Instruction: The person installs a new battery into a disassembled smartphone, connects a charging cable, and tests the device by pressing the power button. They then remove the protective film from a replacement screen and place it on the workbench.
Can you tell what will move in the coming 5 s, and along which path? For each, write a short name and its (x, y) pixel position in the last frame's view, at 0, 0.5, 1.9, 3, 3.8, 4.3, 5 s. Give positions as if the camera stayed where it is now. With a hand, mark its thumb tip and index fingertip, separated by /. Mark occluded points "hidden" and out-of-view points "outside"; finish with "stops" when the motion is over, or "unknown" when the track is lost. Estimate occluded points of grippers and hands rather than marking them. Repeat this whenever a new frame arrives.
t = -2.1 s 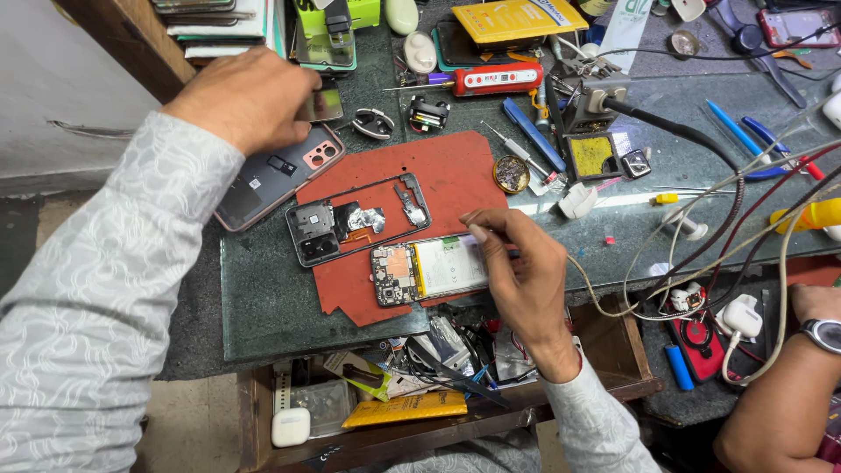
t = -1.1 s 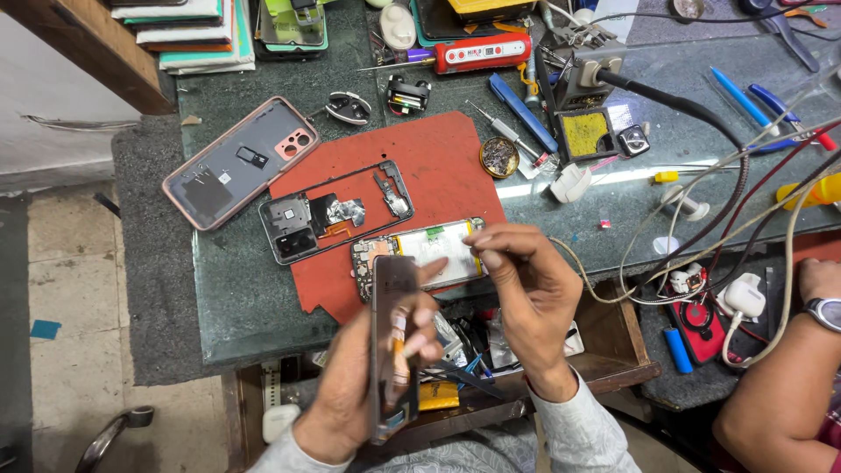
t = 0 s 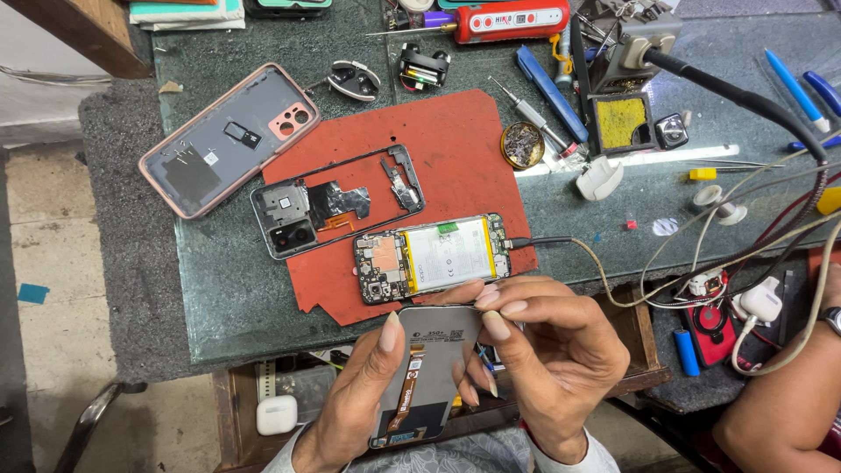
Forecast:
phone display panel with flex cable: (423, 373) (425, 375) (425, 382) (424, 383) (434, 321) (422, 195) (378, 195)
left hand: (387, 315)/(474, 292) (390, 317)/(477, 295) (391, 324)/(478, 304) (390, 323)/(475, 300) (441, 362)/(455, 246) (455, 235)/(426, 121) (435, 235)/(430, 136)
right hand: (497, 316)/(518, 309) (496, 321)/(516, 313) (487, 329)/(507, 322) (490, 323)/(507, 321) (546, 271)/(563, 263) (487, 188)/(487, 173) (465, 189)/(468, 164)

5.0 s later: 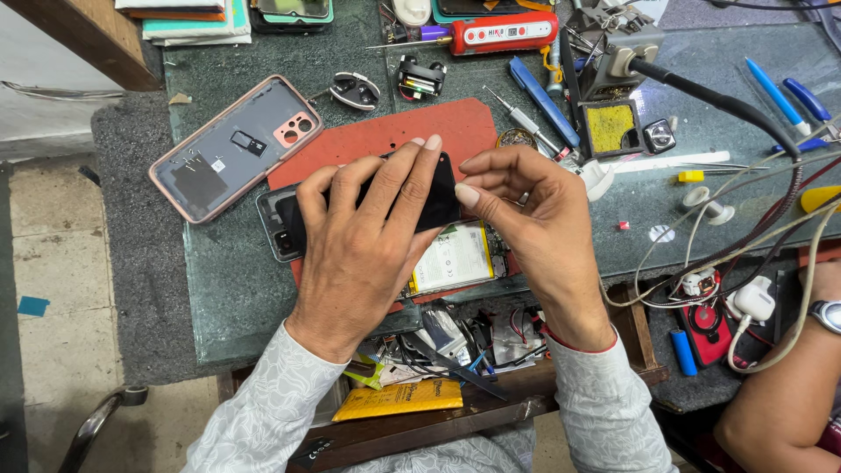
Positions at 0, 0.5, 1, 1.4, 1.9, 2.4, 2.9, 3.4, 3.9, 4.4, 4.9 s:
left hand: (435, 238)/(430, 143) (433, 237)/(433, 145) (437, 237)/(429, 147) (434, 238)/(422, 148) (426, 238)/(410, 147) (423, 241)/(420, 149) (417, 232)/(429, 150) (424, 247)/(433, 154) (424, 252)/(429, 154) stops
right hand: (464, 194)/(466, 170) (462, 191)/(492, 183) (464, 187)/(511, 178) (470, 168)/(506, 166) (475, 163)/(491, 153) (449, 192)/(472, 163) (451, 189)/(502, 175) (456, 192)/(503, 179) (455, 198)/(485, 181) (457, 202)/(491, 182) (460, 199)/(510, 187)

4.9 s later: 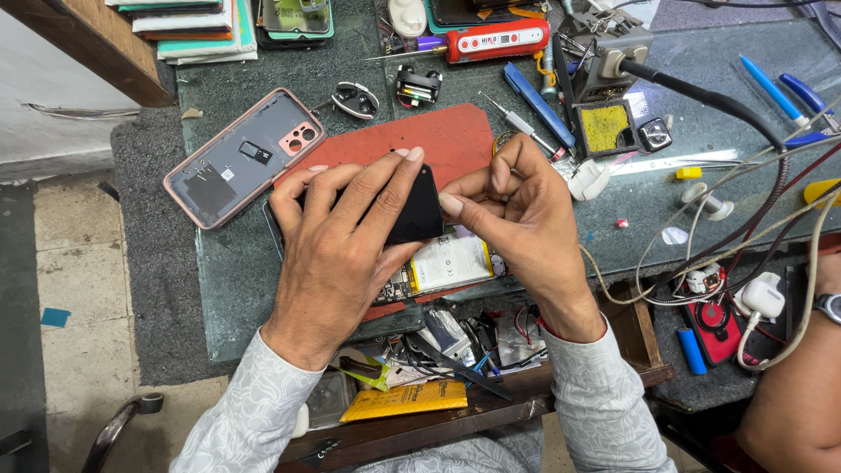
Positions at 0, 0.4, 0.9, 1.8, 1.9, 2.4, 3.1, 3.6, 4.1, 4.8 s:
phone display panel with flex cable: (368, 210) (365, 215) (359, 220) (363, 329) (370, 335) (371, 354) (345, 333) stops
small razor blade: hidden hidden hidden hidden hidden (521, 185) (447, 291) (437, 303) stops
left hand: (419, 254)/(416, 155) (416, 253)/(413, 156) (412, 254)/(407, 159) (293, 280)/(387, 232) (301, 283)/(392, 243) (323, 309)/(412, 279) (414, 358)/(381, 273) (421, 355)/(380, 276) stops
right hand: (455, 198)/(504, 184) (450, 199)/(499, 184) (447, 205)/(496, 189) (547, 169)/(563, 156) (548, 172)/(565, 162) (537, 194)/(548, 172) (460, 303)/(459, 280) (457, 313)/(456, 289) stops

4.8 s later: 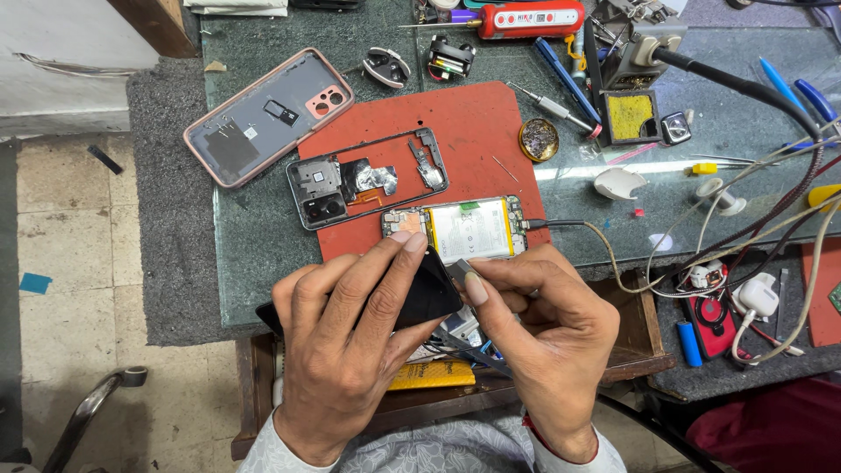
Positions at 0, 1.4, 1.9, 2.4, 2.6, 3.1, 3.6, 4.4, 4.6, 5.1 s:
small razor blade: (461, 273) (462, 281) (462, 283) (462, 285) (463, 284) (465, 281) (465, 282) (462, 283) (464, 283) (496, 197)
right hand: (477, 285)/(479, 261) (472, 294)/(475, 266) (473, 296)/(477, 268) (473, 299)/(474, 270) (475, 298)/(476, 269) (478, 295)/(481, 269) (477, 296)/(480, 273) (476, 297)/(480, 274) (477, 297)/(481, 275) (509, 218)/(509, 207)

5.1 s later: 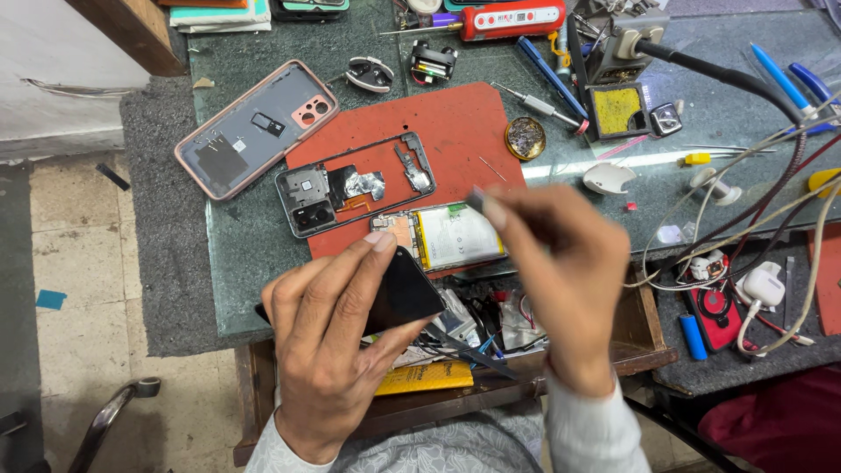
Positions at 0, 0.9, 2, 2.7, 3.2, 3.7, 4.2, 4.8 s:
phone display panel with flex cable: (365, 297) (339, 297) (334, 307) (332, 310) (330, 310) (286, 231) (266, 37) (331, 5)
small razor blade: (477, 201) (471, 121) stops
left hand: (426, 322)/(383, 244) (404, 301)/(384, 242) (401, 324)/(386, 264) (398, 323)/(382, 264) (395, 325)/(382, 266) (357, 257)/(295, 165) (320, 77)/outside (373, 59)/outside
right hand: (492, 221)/(493, 210) (423, 274)/(420, 268) (420, 284)/(418, 283) (422, 278)/(418, 282) (426, 277)/(423, 281) (468, 253)/(462, 256) (502, 188)/(506, 189) (490, 180)/(494, 182)

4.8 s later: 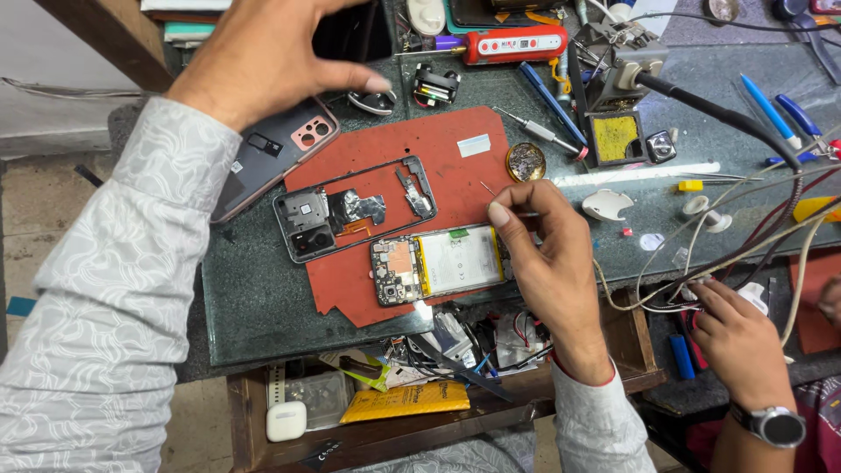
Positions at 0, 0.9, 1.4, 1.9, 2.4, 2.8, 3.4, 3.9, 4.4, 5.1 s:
phone display panel with flex cable: (339, 32) (312, 77) stops
opened smartphone with white battery: (443, 263) (443, 263) (443, 263) (443, 263) (445, 268) (442, 265) (437, 264) (436, 268) (447, 245) (473, 212)
left hand: (380, 87)/outside (348, 136)/(313, 67) (328, 359)/(317, 343) (365, 397)/(359, 374) (414, 332)/(375, 263) (412, 326)/(374, 262) (409, 320)/(370, 259) (399, 317)/(366, 270) (381, 309)/(347, 264) (507, 279)/(457, 186)
right hand: (494, 209)/(497, 211) (479, 196)/(486, 187) (524, 216)/(523, 213) (481, 319)/(493, 282) (451, 316)/(473, 263) (447, 311)/(467, 259) (448, 325)/(468, 242) (462, 318)/(463, 251) (500, 268)/(498, 250) (521, 304)/(507, 258)

